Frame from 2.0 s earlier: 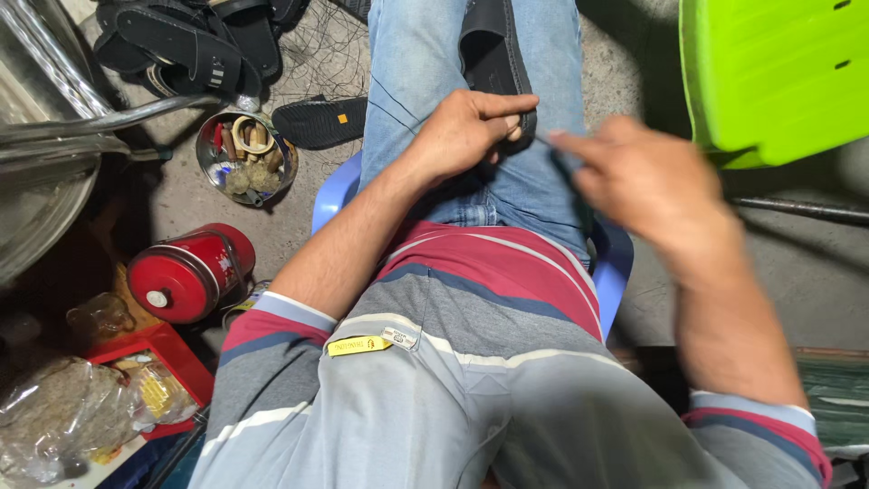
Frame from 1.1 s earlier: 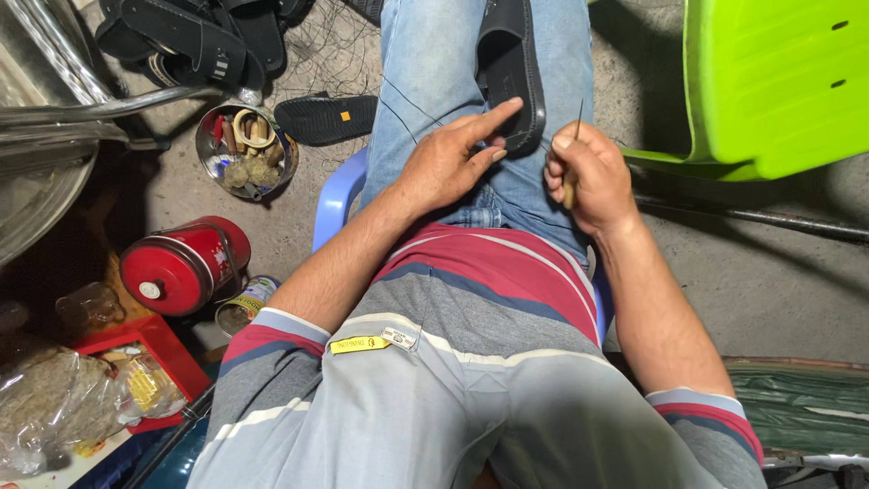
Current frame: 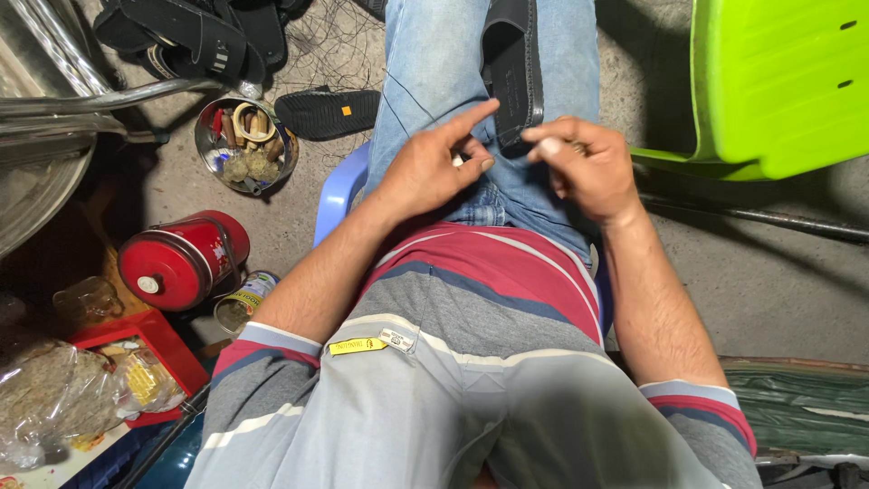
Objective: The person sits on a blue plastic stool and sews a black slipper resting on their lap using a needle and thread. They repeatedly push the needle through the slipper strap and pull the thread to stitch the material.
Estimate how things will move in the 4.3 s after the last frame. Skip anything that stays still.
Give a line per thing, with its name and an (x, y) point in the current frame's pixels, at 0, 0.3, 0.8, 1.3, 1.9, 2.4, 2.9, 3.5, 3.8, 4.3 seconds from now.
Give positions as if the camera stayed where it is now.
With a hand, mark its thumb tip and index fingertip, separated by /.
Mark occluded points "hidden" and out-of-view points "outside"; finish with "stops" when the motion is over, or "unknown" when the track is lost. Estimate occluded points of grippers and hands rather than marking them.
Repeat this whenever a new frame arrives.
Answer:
black slipper: (513, 62) (513, 62) (513, 62) (513, 59) (511, 57) (511, 55) (510, 59) (523, 62) (524, 56) (527, 48)
sewing awl: (576, 148) (607, 152) (609, 136) (585, 138) (574, 125) (552, 137) (545, 140) (531, 157) (540, 147) (538, 151)
black thread: (411, 101) (554, 122) (545, 125) (536, 136) (469, 113) (405, 92) (413, 109) stops
left hand: (483, 165)/(493, 107) (498, 127)/(505, 101) (477, 145)/(488, 136) (509, 159)/(518, 117) (494, 118)/(501, 126) (514, 150)/(514, 121) (523, 144)/(527, 139) (513, 163)/(518, 160) (485, 172)/(489, 164) (517, 157)/(528, 125)
right hand: (545, 142)/(532, 130) (592, 105)/(615, 104) (574, 133)/(590, 83) (549, 142)/(546, 129) (565, 142)/(553, 100) (565, 144)/(537, 127) (549, 148)/(534, 136) (543, 167)/(529, 157) (547, 154)/(536, 146) (540, 156)/(533, 147)

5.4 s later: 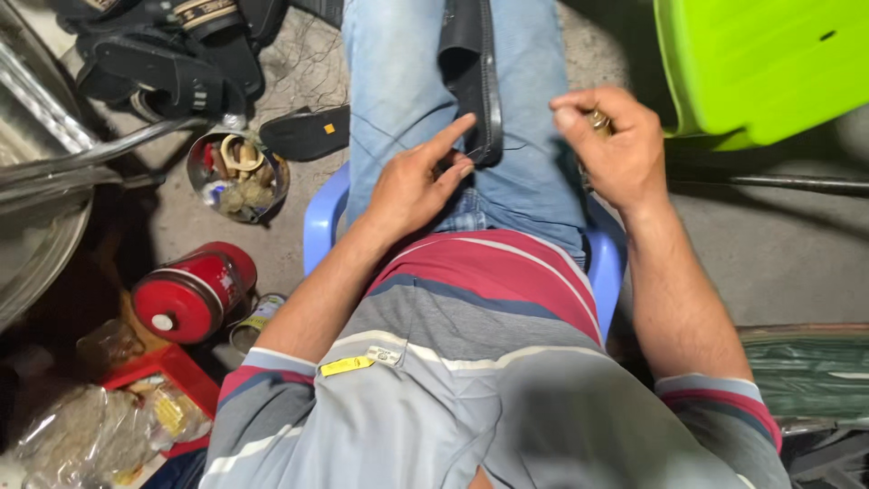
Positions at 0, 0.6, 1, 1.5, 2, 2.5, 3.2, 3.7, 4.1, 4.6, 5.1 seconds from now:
sewing awl: (597, 121) (533, 149) (521, 174) (510, 170) (522, 159) (535, 148) (532, 155) (512, 148) (510, 151) (506, 148) (501, 173)
black thread: (523, 132) (376, 135) (372, 135) (365, 130) (433, 136) (500, 142) (367, 159) (396, 131) (377, 137) (382, 135) (368, 141)
left hand: (466, 169)/(470, 118) (459, 175)/(465, 126) (455, 180)/(461, 133) (458, 171)/(460, 121) (448, 158)/(459, 149) (412, 170)/(434, 183) (489, 174)/(497, 144) (300, 96)/(304, 88) (486, 163)/(482, 155) (487, 162)/(488, 160) (456, 191)/(449, 188)
right hand: (563, 113)/(557, 108) (498, 156)/(511, 159) (485, 181)/(511, 186) (484, 171)/(462, 158) unknown

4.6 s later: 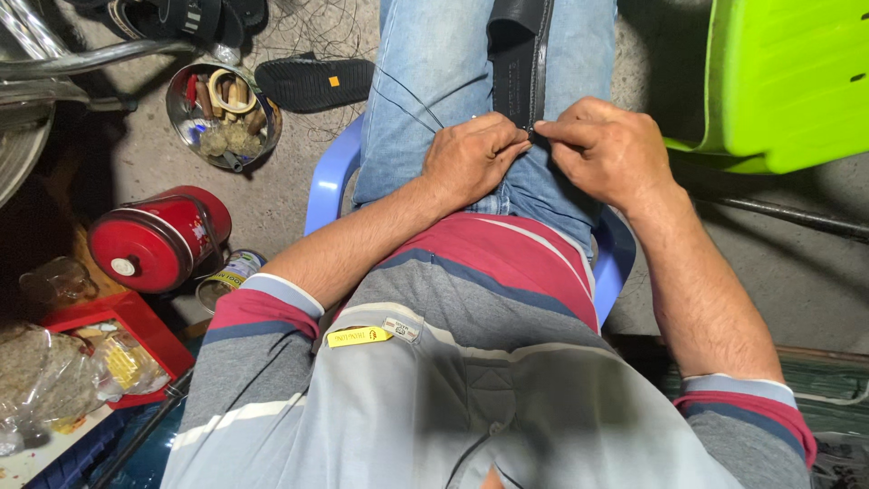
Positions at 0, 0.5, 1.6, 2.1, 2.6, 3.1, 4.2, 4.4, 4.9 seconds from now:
black slipper: (519, 49) (523, 67) stops
sewing awl: (543, 134) (537, 161) (588, 174) (546, 172) (804, 177) (572, 153) (547, 151) stops
black thread: (414, 101) (402, 104) (394, 133) (391, 131) (659, 124) (589, 121) (450, 125) (408, 104) (408, 108)
left hand: (523, 147)/(523, 145) (488, 173)/(479, 169) (497, 143)/(535, 125) (486, 177)/(506, 120) (482, 154)/(487, 145) (474, 159)/(495, 185) (378, 89)/(410, 38) (512, 164)/(514, 140) (517, 156)/(522, 154)
right hand: (552, 145)/(537, 134) (539, 167)/(526, 160) (557, 190)/(558, 144) (522, 166)/(510, 152) outside/(863, 109) (545, 153)/(543, 148) (559, 154)/(536, 140) (553, 157)/(537, 143) (554, 158)/(538, 148)

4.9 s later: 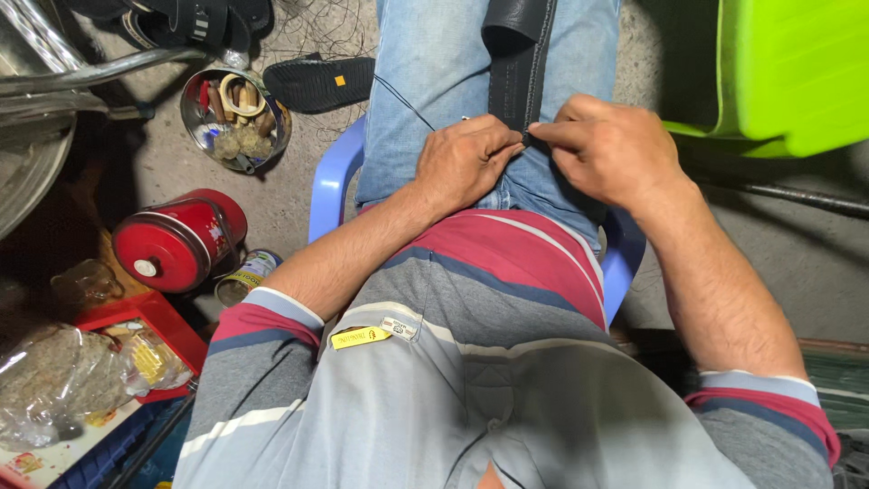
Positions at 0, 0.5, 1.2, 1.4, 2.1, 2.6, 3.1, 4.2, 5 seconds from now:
sewing awl: (542, 139) (539, 139) (544, 143) (587, 150) (569, 147) (824, 124) (577, 135) (549, 136) (543, 135)
black thread: (405, 102) (393, 93) (398, 94) (552, 146) (393, 104) (725, 72) (591, 98) (439, 101) (406, 99)
left hand: (516, 146)/(521, 144) (500, 156)/(493, 151) (507, 140)/(543, 112) (514, 120)/(546, 103) (479, 162)/(491, 92) (487, 140)/(492, 134) (459, 160)/(481, 177) (371, 76)/(400, 42) (520, 143)/(522, 141)
right hand: (554, 147)/(538, 137) (544, 147)/(529, 135) (554, 162)/(533, 138) (600, 165)/(580, 138) (538, 143)/(519, 140) outside (547, 134)/(544, 126) (558, 142)/(534, 127) (554, 139)/(539, 134)

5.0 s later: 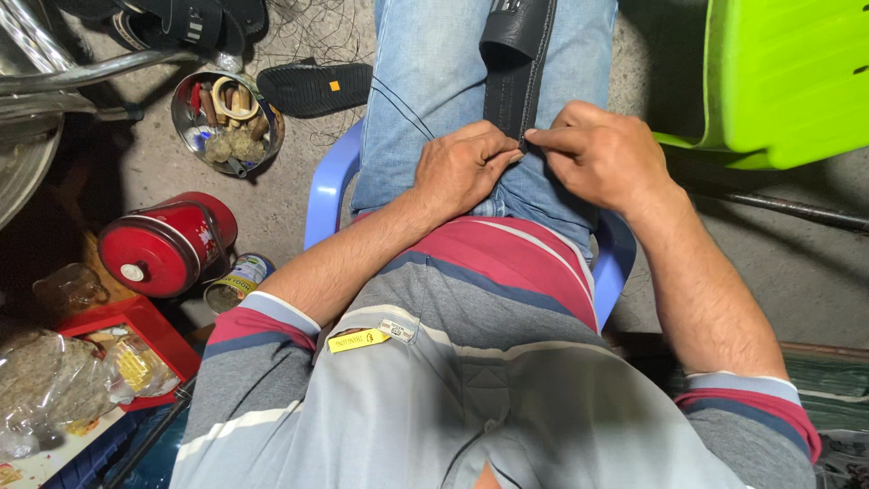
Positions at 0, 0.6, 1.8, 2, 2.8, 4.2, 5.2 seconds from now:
sewing awl: (538, 144) (532, 152) (582, 143) (571, 159) (826, 154) (579, 147) (543, 141)
black thread: (403, 107) (398, 109) (389, 126) (392, 123) (662, 114) hidden (399, 105)
left hand: (516, 152)/(518, 150) (494, 172)/(491, 174) (496, 151)/(529, 118) (500, 164)/(530, 117) (477, 151)/(487, 142) (505, 154)/(515, 147) (513, 147)/(511, 139)
right hand: (549, 148)/(534, 143) (536, 156)/(527, 150) (541, 150)/(543, 141) (544, 150)/(545, 156) (834, 99)/(788, 99) (556, 152)/(550, 124) (555, 144)/(533, 134)

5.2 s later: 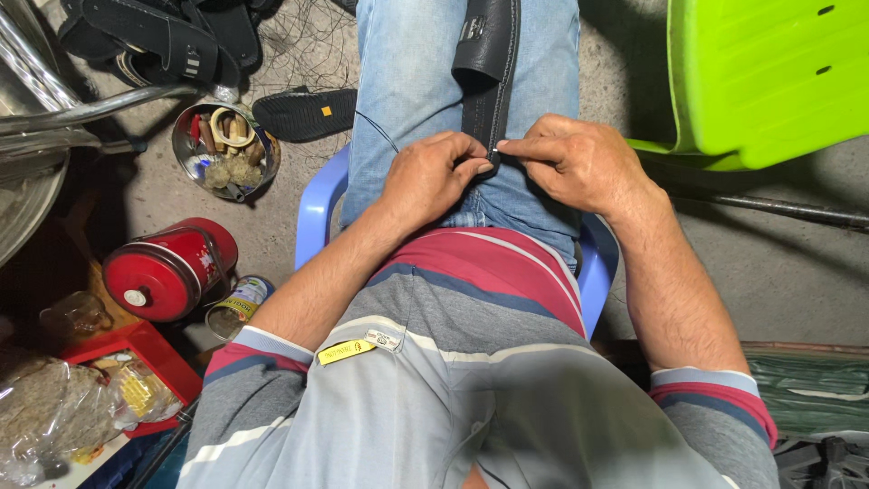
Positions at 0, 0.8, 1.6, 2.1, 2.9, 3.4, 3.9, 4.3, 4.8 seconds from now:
black slipper: (486, 71) (490, 76) (472, 108) (488, 89) (478, 90) (478, 96) (478, 88) stops
sewing awl: (515, 156) (504, 162) (505, 185) (508, 178) (568, 175) (536, 184) (593, 191) (521, 169) (531, 179)
black thread: (377, 129) (375, 136) hidden hidden (527, 168) (473, 180) (525, 162) (473, 174) (488, 163)
left hand: (488, 164)/(485, 156) (487, 172)/(492, 167) (451, 204)/(455, 200) (474, 188)/(484, 152) (480, 170)/(511, 142) (461, 199)/(471, 155) (452, 168)/(464, 158) (446, 193)/(457, 184) (462, 182)/(477, 165)
right hand: (526, 159)/(505, 150) (514, 167)/(503, 161) (514, 189)/(494, 176) (509, 184)/(499, 176) (571, 202)/(541, 168) (500, 189)/(510, 195) (616, 120)/(614, 127) (530, 162)/(520, 142) (501, 178)/(498, 174)

